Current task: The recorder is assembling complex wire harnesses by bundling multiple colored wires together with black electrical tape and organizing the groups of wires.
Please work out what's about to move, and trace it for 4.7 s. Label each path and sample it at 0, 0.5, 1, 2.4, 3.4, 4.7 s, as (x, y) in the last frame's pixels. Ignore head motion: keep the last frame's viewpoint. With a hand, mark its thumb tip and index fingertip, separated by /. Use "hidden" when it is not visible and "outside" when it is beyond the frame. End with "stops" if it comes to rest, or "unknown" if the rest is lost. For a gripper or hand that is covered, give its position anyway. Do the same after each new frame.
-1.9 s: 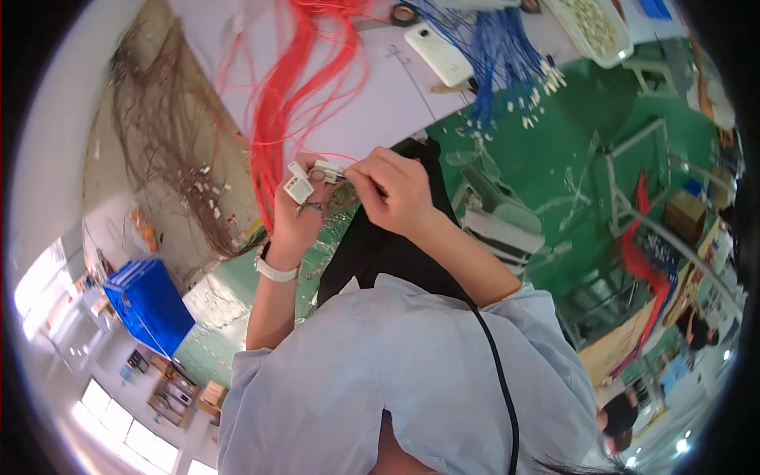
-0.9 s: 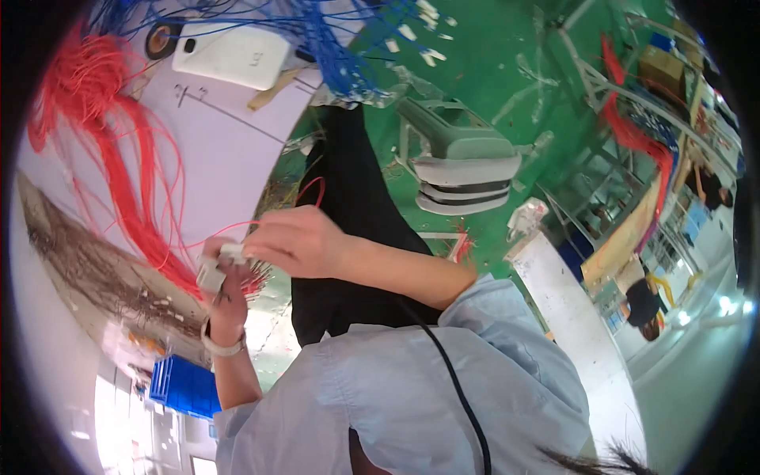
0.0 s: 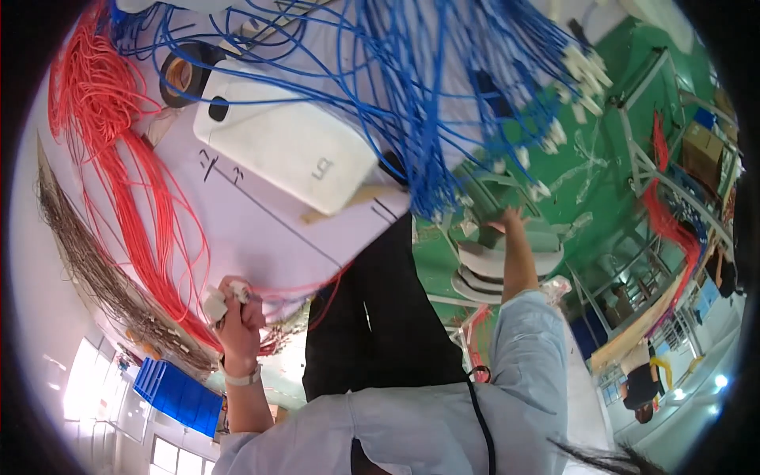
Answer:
wire harness with white connectors: (241, 293) (246, 301) (270, 334) (332, 345) (373, 345) (374, 316)
black electrical tape roll: outside outside outside outside (414, 356) (422, 311)
left hand: (227, 287)/(237, 286) (230, 298)/(243, 295) (259, 341)/(267, 328) (324, 355)/(333, 345) (363, 356)/(368, 341) (368, 326)/(370, 312)
right hand: (481, 225)/(505, 202) (472, 180)/(484, 173) (443, 187)/(446, 177) outside (422, 336)/(417, 331) (399, 284)/(398, 309)

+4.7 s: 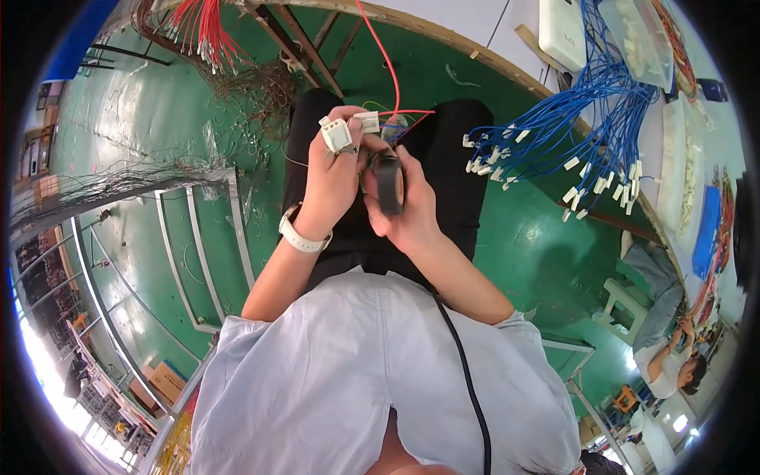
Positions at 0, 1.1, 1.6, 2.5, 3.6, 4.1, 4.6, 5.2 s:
wire harness with white connectors: (369, 122) (358, 123) (385, 144) (381, 147) stops
black electrical tape roll: (389, 185) (370, 197) (383, 182) (386, 179) (380, 186) (389, 193) (388, 184) (401, 163)
left hand: (354, 118)/(369, 118) (349, 119)/(362, 124) (384, 151)/(383, 150) (377, 154)/(373, 157) (383, 157)/(377, 158) (382, 166)/(376, 158) (379, 165)/(371, 157) (375, 156)/(377, 165)
right hand: (407, 146)/(367, 161) (402, 171)/(403, 171) (398, 129)/(401, 128) (397, 125)/(397, 125) (393, 127)/(393, 125) (402, 152)/(392, 140) (401, 158)/(392, 135) (403, 168)/(384, 133)

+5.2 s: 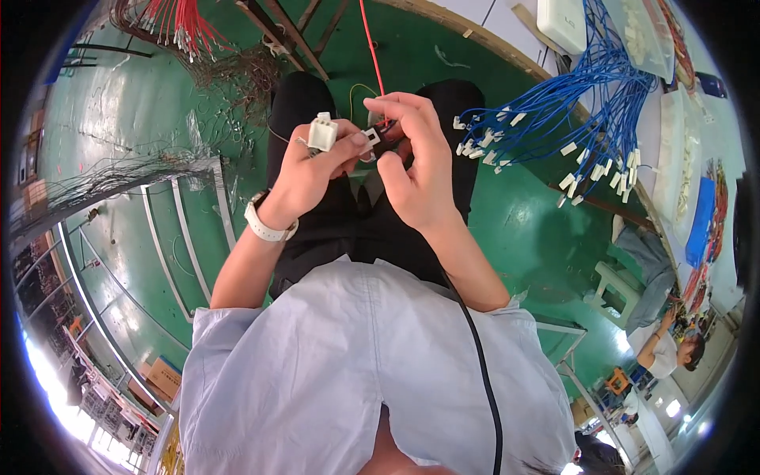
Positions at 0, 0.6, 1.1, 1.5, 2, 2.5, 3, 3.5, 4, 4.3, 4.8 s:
wire harness with white connectors: (369, 138) (348, 156) (343, 184) (342, 188) (319, 160) (312, 166) (317, 163) (320, 162) (326, 161) stops
black electrical tape roll: (392, 151) (354, 128) (337, 142) (327, 138) (353, 160) (346, 179) (344, 180) (366, 171) (375, 167) (378, 173) (368, 176)
left hand: (362, 141)/(364, 150) (337, 154)/(330, 168) (325, 198)/(323, 182) (313, 208)/(329, 187) (312, 177)/(304, 166) (306, 178)/(302, 168) (303, 185)/(321, 136) (310, 182)/(319, 149) (321, 180)/(328, 152) (324, 167)/(331, 151) (322, 172)/(328, 160)
right hand: (393, 154)/(373, 116) (378, 146)/(394, 90) (361, 178)/(338, 126) (326, 160)/(325, 125) (356, 155)/(345, 130) (341, 164)/(339, 153) (336, 175)/(340, 136) (349, 167)/(351, 159) (352, 162)/(357, 156) (350, 165)/(358, 164) (346, 171)/(351, 168)

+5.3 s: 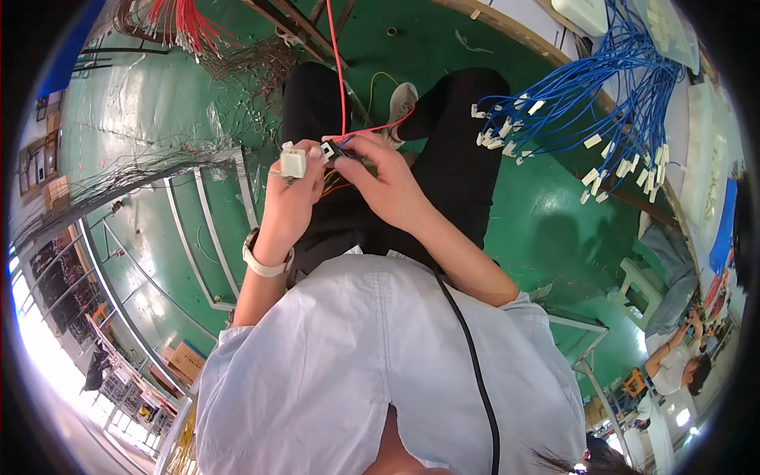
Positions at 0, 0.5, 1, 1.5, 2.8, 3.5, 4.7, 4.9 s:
wire harness with white connectors: (330, 151) (316, 169) (298, 159) (296, 158) (316, 144) (329, 175) (301, 156) (298, 165)
black electrical tape roll: (365, 165) (309, 128) (330, 177) (349, 157) (363, 150) (313, 129) (298, 117) (279, 130)
left hand: (317, 148)/(327, 159) (309, 165)/(317, 179) (299, 174)/(295, 162) (293, 160)/(295, 162) (302, 144)/(314, 155) (320, 174)/(319, 169) (285, 152)/(294, 180) (288, 159)/(292, 185)
right hand: (347, 166)/(341, 147) (334, 160)/(323, 119) (323, 146)/(308, 141) (324, 168)/(324, 156) (336, 150)/(335, 140) (314, 156)/(314, 144) (319, 155)/(306, 94) (310, 166)/(295, 128)

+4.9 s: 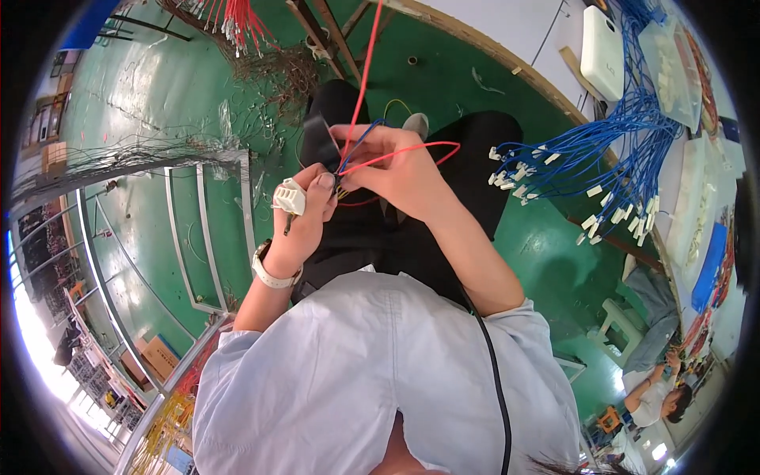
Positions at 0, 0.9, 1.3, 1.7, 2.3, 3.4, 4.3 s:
wire harness with white connectors: (335, 179) (346, 188) (339, 188) (356, 185) (416, 225) (433, 226) (396, 228)
black electrical tape roll: (322, 142) (369, 157) (351, 145) (401, 208) (452, 252) (455, 276) (387, 166)
left hand: (326, 172)/(325, 198) (328, 172)/(347, 192) (329, 173)/(336, 206) (346, 190)/(342, 186) (412, 219)/(419, 210) (428, 232)/(429, 221) (400, 210)/(396, 232)
right hand: (348, 183)/(335, 143) (361, 186)/(354, 129) (356, 173)/(344, 119) (377, 183)/(369, 188) (440, 221)/(435, 228) (445, 240)/(439, 254) (411, 198)/(409, 157)

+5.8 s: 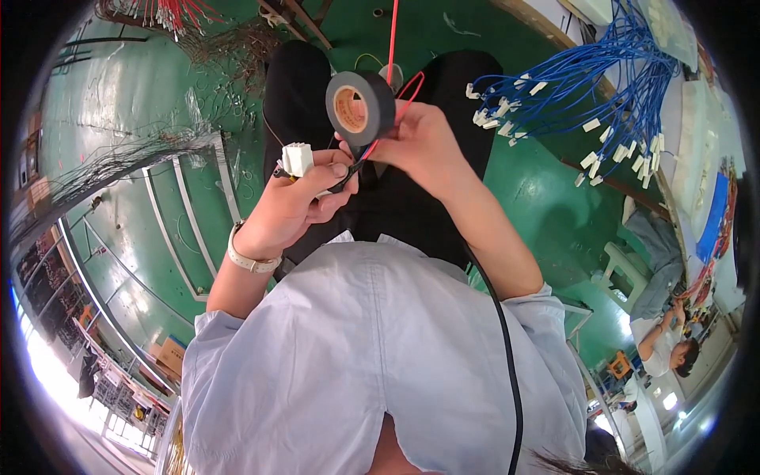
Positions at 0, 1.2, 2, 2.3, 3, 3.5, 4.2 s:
wire harness with white connectors: (344, 177) (347, 147) (337, 140) (353, 133) (366, 137) (350, 152) (390, 123)
black electrical tape roll: (360, 107) (371, 161) (366, 151) (369, 150) (378, 149) (366, 122) (437, 98)
left hand: (337, 163)/(353, 169) (328, 158)/(338, 176) (320, 150)/(335, 164) (345, 128)/(354, 144) (348, 138)/(354, 163) (341, 156)/(335, 190) (376, 131)/(376, 164)
right hand: (367, 150)/(351, 118) (381, 156)/(347, 141) (369, 159)/(329, 128) (385, 147)/(353, 107) (405, 154)/(390, 139) (407, 125)/(358, 84) (415, 118)/(382, 75)

